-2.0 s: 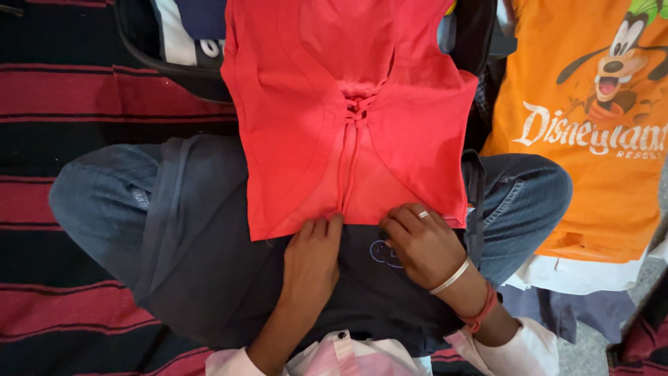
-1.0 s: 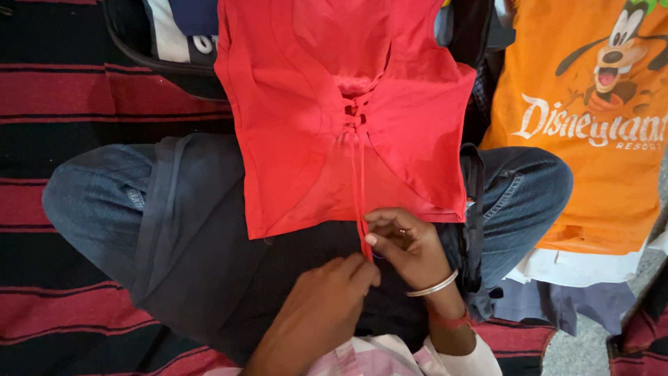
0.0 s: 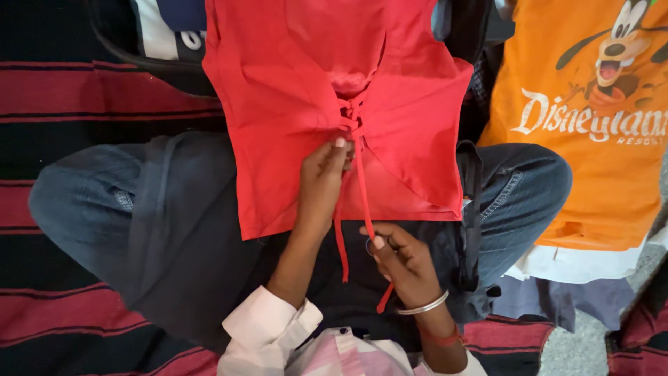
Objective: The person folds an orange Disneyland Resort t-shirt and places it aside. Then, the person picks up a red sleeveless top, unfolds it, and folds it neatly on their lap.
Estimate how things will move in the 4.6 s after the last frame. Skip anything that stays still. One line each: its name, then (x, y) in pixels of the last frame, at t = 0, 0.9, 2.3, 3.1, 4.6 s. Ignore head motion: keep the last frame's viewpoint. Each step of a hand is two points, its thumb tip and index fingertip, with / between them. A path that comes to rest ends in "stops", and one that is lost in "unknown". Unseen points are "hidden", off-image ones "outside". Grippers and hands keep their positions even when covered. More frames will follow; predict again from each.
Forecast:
red sleeveless lace-up top: (349, 113) (353, 110) (352, 120) (357, 126) (350, 120)
left hand: (341, 140)/(354, 145) (357, 126)/(368, 127) (365, 223)/(361, 212) (355, 151)/(367, 153) (351, 175)/(366, 170)
right hand: (376, 242)/(363, 231) (368, 255)/(362, 257) (373, 215)/(367, 194) (359, 238)/(353, 236) (365, 246)/(364, 231)

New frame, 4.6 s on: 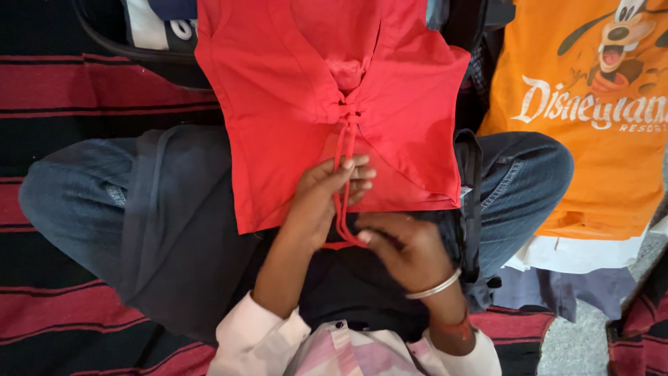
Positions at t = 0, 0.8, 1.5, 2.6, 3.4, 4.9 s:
red sleeveless lace-up top: (348, 108) (349, 123) (348, 121) (345, 122) (344, 126) (354, 123)
left hand: (349, 164)/(365, 159) (383, 292)/(387, 264) (385, 340)/(382, 308) (336, 158)/(352, 160) (329, 155)/(338, 168) (330, 170)/(334, 193)
right hand: (365, 236)/(363, 221) (378, 210)/(365, 195) (381, 217)/(366, 197) (377, 218)/(366, 216) (405, 209)/(393, 206) (381, 219)/(368, 216)

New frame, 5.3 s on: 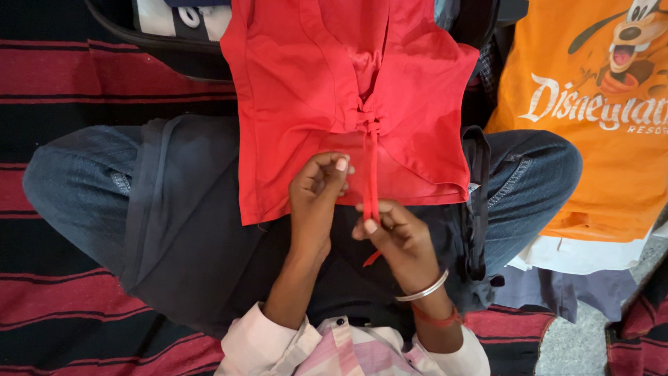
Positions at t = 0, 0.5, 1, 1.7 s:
left hand: (343, 164)/(347, 161) (357, 165)/(377, 168) (367, 125)/(381, 128) (361, 116)/(374, 119)
right hand: (367, 223)/(360, 209) (367, 227)/(356, 225) (374, 225)/(362, 230) (372, 226)/(360, 233)

